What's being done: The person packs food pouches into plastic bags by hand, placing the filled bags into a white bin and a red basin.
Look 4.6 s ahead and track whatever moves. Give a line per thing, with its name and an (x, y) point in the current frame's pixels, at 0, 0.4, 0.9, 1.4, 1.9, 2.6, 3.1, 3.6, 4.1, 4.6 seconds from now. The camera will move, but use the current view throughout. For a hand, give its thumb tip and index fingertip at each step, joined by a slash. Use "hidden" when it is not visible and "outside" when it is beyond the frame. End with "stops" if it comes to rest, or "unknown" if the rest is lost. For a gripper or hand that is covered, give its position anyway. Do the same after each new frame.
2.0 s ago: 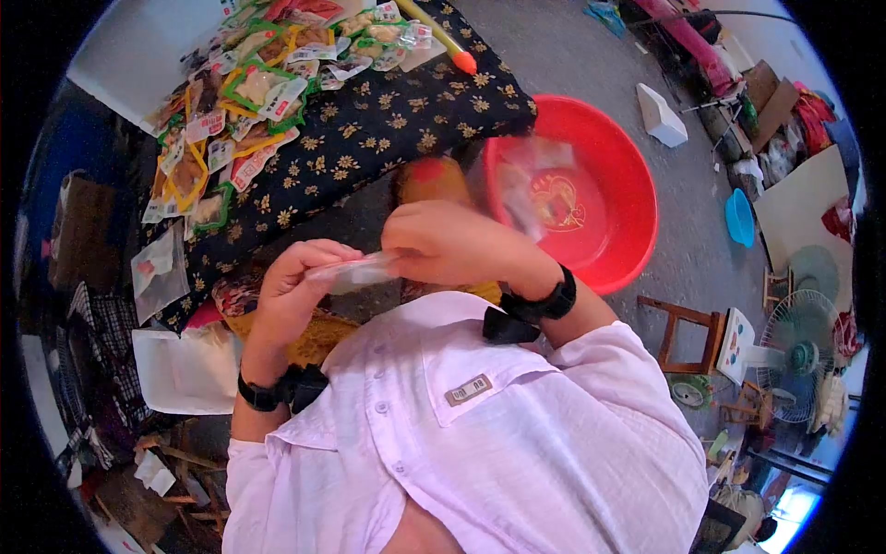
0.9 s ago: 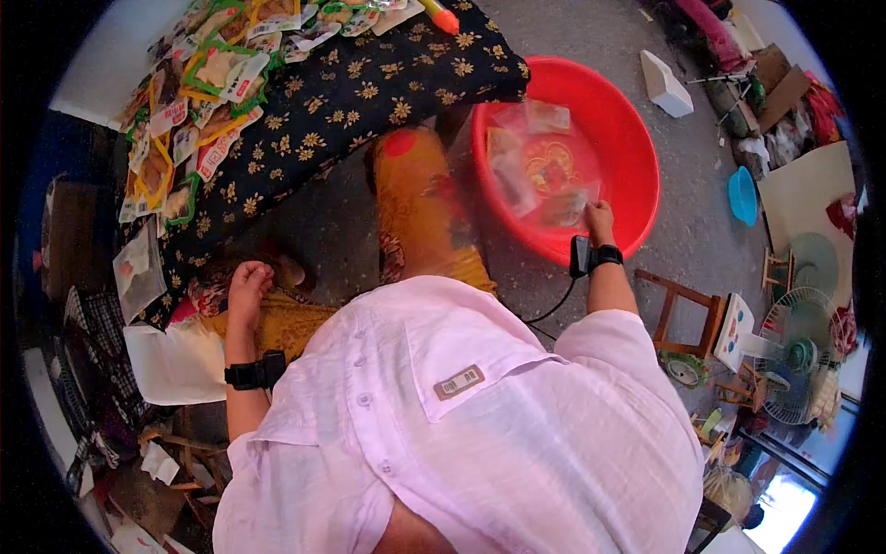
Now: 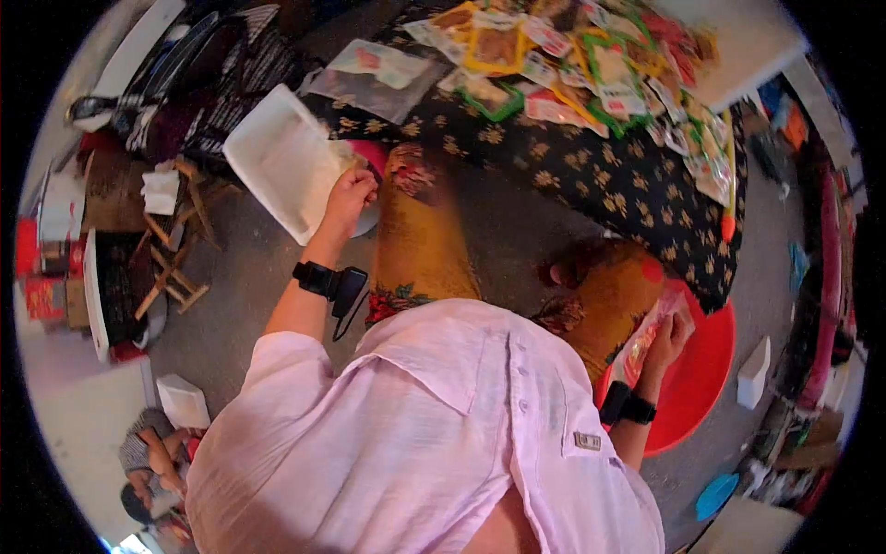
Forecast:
clear plastic zip bag: hidden hidden hidden (308, 158) (312, 168) (506, 223) (551, 153) (522, 131) stops
left hand: (371, 179)/(372, 178) (326, 196)/(315, 192) (323, 192)/(320, 193) (335, 185)/(329, 187) (298, 182)/(302, 185) (502, 203)/(528, 220) (482, 130)/(486, 129) (576, 162)/(565, 153) (570, 154)/(560, 156) (552, 143)/(544, 143)
right hand: (670, 318)/(674, 312) (652, 289)/(662, 282) (647, 280)/(656, 274) (647, 286)/(655, 280) (652, 285)/(657, 277) (586, 232)/(575, 219) (620, 177)/(623, 170) (583, 165)/(586, 156) (577, 167)/(583, 152) (585, 161)/(584, 160)

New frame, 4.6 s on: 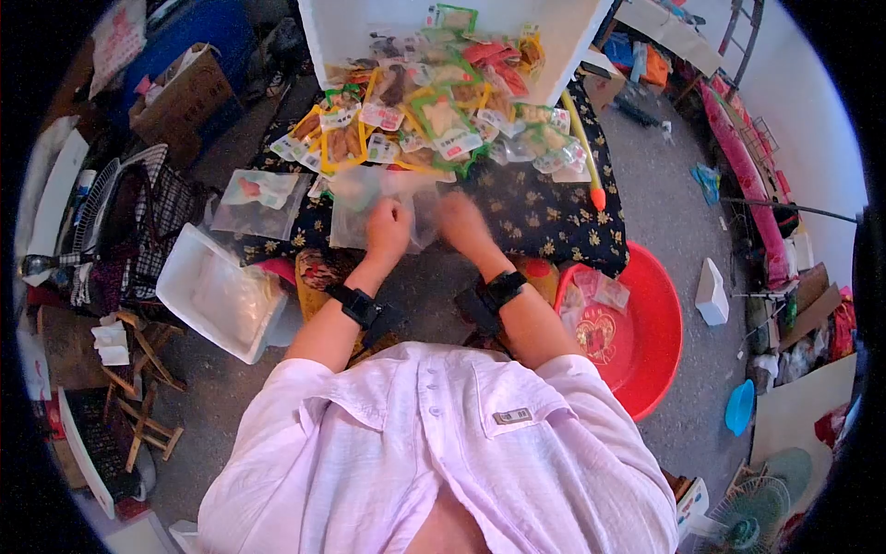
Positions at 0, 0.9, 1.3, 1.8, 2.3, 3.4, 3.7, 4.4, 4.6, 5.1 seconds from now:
clear plastic zip bag: (379, 205) (380, 203) (386, 206) (387, 210) (404, 209) (399, 212) (389, 208) (387, 206) (387, 207) (398, 204)
green-edged food pouch: (443, 122) (436, 120) (483, 156) (475, 222) (453, 221) (403, 204) (398, 203) (398, 201) (400, 197) (405, 199)
left hand: (406, 209)/(401, 212) (427, 226)/(419, 212) (432, 233)/(426, 218) (433, 232)/(428, 211) (446, 233)/(449, 214) (439, 235)/(444, 214) (437, 231)/(450, 210) (449, 245)/(441, 224) (444, 228)/(435, 214) (416, 96)/(413, 89)
right hand: (440, 211)/(440, 210) (448, 152)/(456, 141) (513, 157)/(511, 159) (516, 216)/(509, 213) (482, 220)/(473, 217) (449, 211)/(447, 210) (477, 176)/(482, 168) (472, 188)/(473, 178) stops

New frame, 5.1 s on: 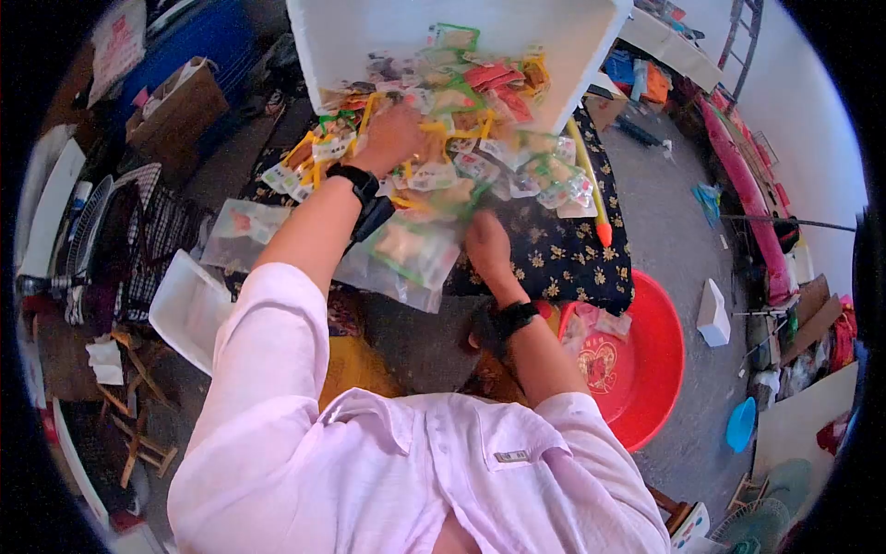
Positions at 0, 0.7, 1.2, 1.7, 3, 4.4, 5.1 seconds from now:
green-edged food pouch: (446, 101) (442, 104) (459, 241) (497, 278) (393, 268) (405, 257) (405, 257)
left hand: (414, 126)/(411, 118) (422, 100)/(417, 100) (433, 261)/(437, 257) (444, 296)/(430, 281) (437, 295)/(441, 275) (439, 102)/(437, 99) (437, 83)/(434, 77)
right hand: (471, 228)/(473, 222) (472, 225)/(474, 216) (472, 266)/(463, 259) (516, 295)/(517, 279) (440, 274)/(434, 279) (497, 244)/(500, 235) (495, 244)/(500, 235)

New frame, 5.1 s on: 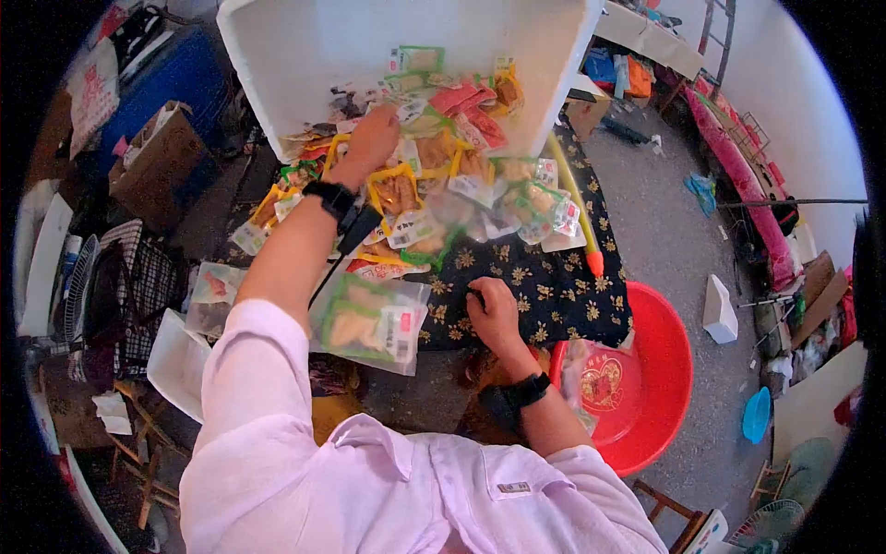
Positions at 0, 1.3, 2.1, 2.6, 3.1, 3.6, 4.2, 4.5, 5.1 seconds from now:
clear plastic zip bag: (367, 320) (351, 334) (352, 332) (354, 340) (353, 338) (355, 339) (394, 422) (422, 458) (577, 430)
green-edged food pouch: (367, 328) (341, 344) (341, 342) hidden hidden hidden hidden hidden hidden
green-edged food pouch: (413, 111) (479, 355) (437, 352) (375, 333) (360, 334) (364, 331) (401, 419) (465, 427) (564, 428)
left hand: (394, 121)/(390, 114) (418, 363)/(401, 329) (396, 361)/(388, 359) (396, 378)/(391, 369) (399, 388)/(397, 373) (377, 381)/(384, 370) (336, 403)/(353, 385) (375, 439)/(394, 429) (387, 403)/(395, 393)
right hand: (472, 295)/(476, 286) (517, 361)/(516, 350) (461, 351)/(455, 338) (420, 339)/(416, 342) (408, 348)/(403, 345) (436, 333)/(423, 321) (461, 378)/(461, 369) (481, 428)/(480, 410) (605, 443)/(605, 438)

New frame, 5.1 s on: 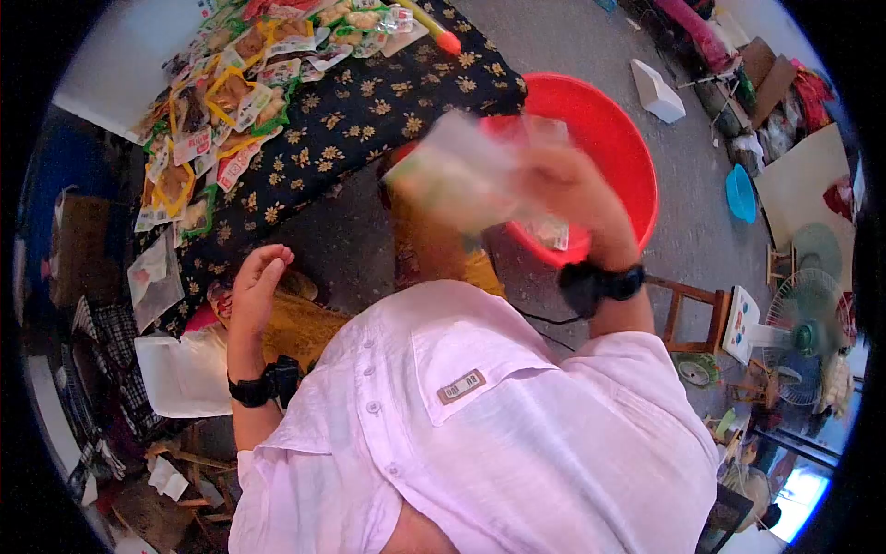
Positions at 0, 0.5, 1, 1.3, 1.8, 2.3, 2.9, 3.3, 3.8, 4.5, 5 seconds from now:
clear plastic zip bag: (460, 173) (568, 195) (594, 218) (565, 224) stops
clear plastic zip bag: hidden hidden hidden hidden hidden hidden (189, 367) (192, 367) (174, 357) (237, 219) (215, 239)
left hand: (276, 261)/(283, 249) (288, 274)/(289, 267) (286, 277)/(286, 271) (268, 276)/(270, 269) (202, 354)/(202, 354) (225, 367)/(220, 370) (218, 359)/(217, 365) (200, 381)/(204, 381) (164, 375)/(169, 355) (200, 261)/(199, 255) (243, 206)/(241, 208)
right hand: (517, 182)/(516, 178) (584, 197)/(587, 199) (596, 228)/(596, 228) (552, 208)/(552, 202) (432, 177)/(430, 167) (423, 177)/(420, 167) (413, 175)/(411, 166) (421, 170)/(417, 164) (281, 242)/(274, 210) (288, 173)/(289, 175) (262, 203)/(265, 202)

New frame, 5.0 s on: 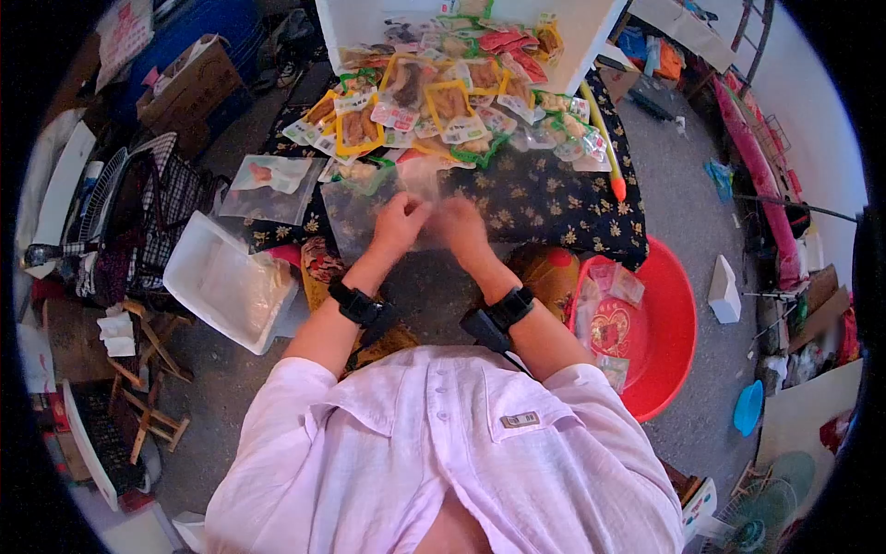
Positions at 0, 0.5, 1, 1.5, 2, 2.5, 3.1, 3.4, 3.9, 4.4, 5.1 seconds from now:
clear plastic zip bag: (377, 208) (380, 207) (378, 208) (352, 210) (269, 173) (356, 195) (382, 194) (378, 195) (379, 196) (382, 197) (396, 195)
dark green-edged food pouch: (357, 172) (357, 172) (357, 172) (357, 172) (356, 174) (476, 189) (496, 185) (492, 188) (476, 199) (473, 200) (429, 201)
left hand: (427, 206)/(418, 204) (427, 207)/(422, 213) (426, 205)/(420, 208) (351, 205)/(350, 200) (274, 194)/(258, 186) (408, 201)/(404, 188) (430, 212)/(431, 193) (427, 210)/(424, 190) (429, 204)/(423, 205) (434, 202)/(429, 201) (444, 212)/(439, 211)
right hand: (434, 214)/(435, 213) (433, 216)/(429, 217) (435, 213)/(432, 216) (427, 189)/(423, 188) (373, 175)/(380, 167) (499, 201)/(501, 194) (508, 171)/(520, 161) (493, 170)/(503, 163) (501, 200)/(499, 192) (495, 203)/(493, 196) (456, 223)/(456, 226)

